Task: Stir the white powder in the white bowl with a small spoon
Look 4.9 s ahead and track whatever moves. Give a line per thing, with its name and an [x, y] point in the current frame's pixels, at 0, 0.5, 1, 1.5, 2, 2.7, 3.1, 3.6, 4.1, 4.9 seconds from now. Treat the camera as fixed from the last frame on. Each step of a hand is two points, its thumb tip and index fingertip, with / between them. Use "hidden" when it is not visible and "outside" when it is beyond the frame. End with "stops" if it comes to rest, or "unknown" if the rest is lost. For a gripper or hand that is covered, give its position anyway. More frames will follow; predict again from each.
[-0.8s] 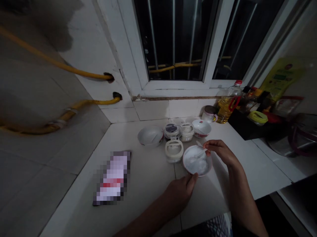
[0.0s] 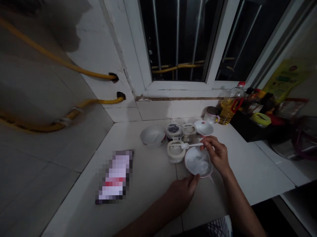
small white plastic spoon: [192, 145] [199, 161] [203, 160] [204, 158] [204, 156] [186, 147] [201, 153] [202, 164] [206, 164] [201, 146]
right hand: [206, 142]/[202, 147] [203, 153]/[199, 158] [208, 151]/[207, 158] [208, 151]/[207, 154] [209, 149]/[208, 150] [198, 149]/[190, 150] [207, 148]/[203, 152] [207, 158]/[205, 164] [208, 156]/[209, 161] [209, 140]/[209, 144]

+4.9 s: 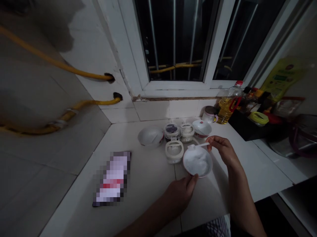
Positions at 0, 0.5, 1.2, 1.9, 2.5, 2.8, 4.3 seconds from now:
small white plastic spoon: [199, 145] [187, 146] [206, 158] [204, 154] [184, 147] [201, 150] [192, 146]
right hand: [207, 140]/[207, 144] [201, 144]/[196, 147] [211, 150]/[210, 154] [209, 146]/[209, 149] [196, 149]/[188, 151] [206, 144]/[204, 149] [202, 140]/[201, 145]

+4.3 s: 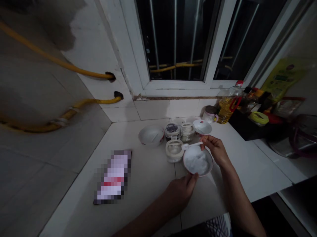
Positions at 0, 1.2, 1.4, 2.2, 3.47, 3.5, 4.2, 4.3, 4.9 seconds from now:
small white plastic spoon: [192, 145] [200, 153] [198, 161] [201, 153] [185, 146] [185, 146] [196, 161] [197, 162] [202, 155]
right hand: [202, 139]/[201, 144] [205, 149]/[202, 154] [202, 152]/[200, 158] [205, 145]/[205, 148] [195, 148]/[188, 149] [197, 147]/[190, 148] [200, 154]/[199, 161] [200, 155]/[201, 162] [207, 147]/[206, 150]

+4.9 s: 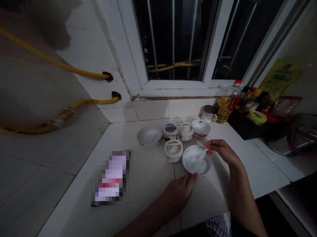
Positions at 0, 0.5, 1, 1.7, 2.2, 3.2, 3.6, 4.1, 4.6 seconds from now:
small white plastic spoon: [201, 155] [185, 141] [197, 146] [198, 163] [203, 164] [204, 163] [203, 155] [189, 141] [183, 147]
right hand: [206, 147]/[206, 149] [197, 140]/[192, 142] [205, 142]/[202, 146] [201, 155]/[198, 162] [207, 155]/[207, 161] [206, 154]/[208, 160] [208, 148]/[208, 151] [201, 138]/[198, 139] [195, 147]/[190, 149]

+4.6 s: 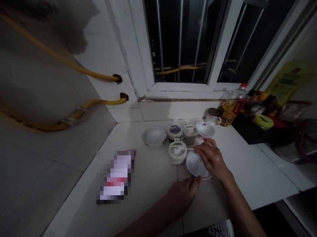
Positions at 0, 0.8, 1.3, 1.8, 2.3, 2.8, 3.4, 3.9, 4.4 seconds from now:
small white plastic spoon: [188, 149] [210, 161] [208, 156] [203, 148] [188, 149] [207, 153] [208, 157] [207, 154] [198, 146]
right hand: [200, 150]/[195, 151] [214, 155]/[213, 157] [215, 151]/[213, 151] [211, 143]/[210, 144] [198, 152]/[191, 153] [214, 146]/[211, 149] [214, 149]/[212, 151] [212, 149]/[210, 150] [206, 142]/[205, 143]

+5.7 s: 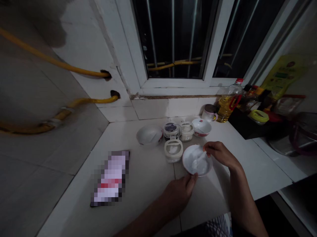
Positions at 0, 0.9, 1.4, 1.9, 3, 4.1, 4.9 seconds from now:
small white plastic spoon: [201, 157] [190, 142] [187, 144] [198, 162] [201, 158] [184, 146] [178, 150]
right hand: [206, 149]/[204, 153] [201, 138]/[199, 140] [202, 144]/[196, 144] [202, 154]/[199, 159] [206, 151]/[204, 153] [195, 145]/[189, 145] [190, 151]/[179, 153]

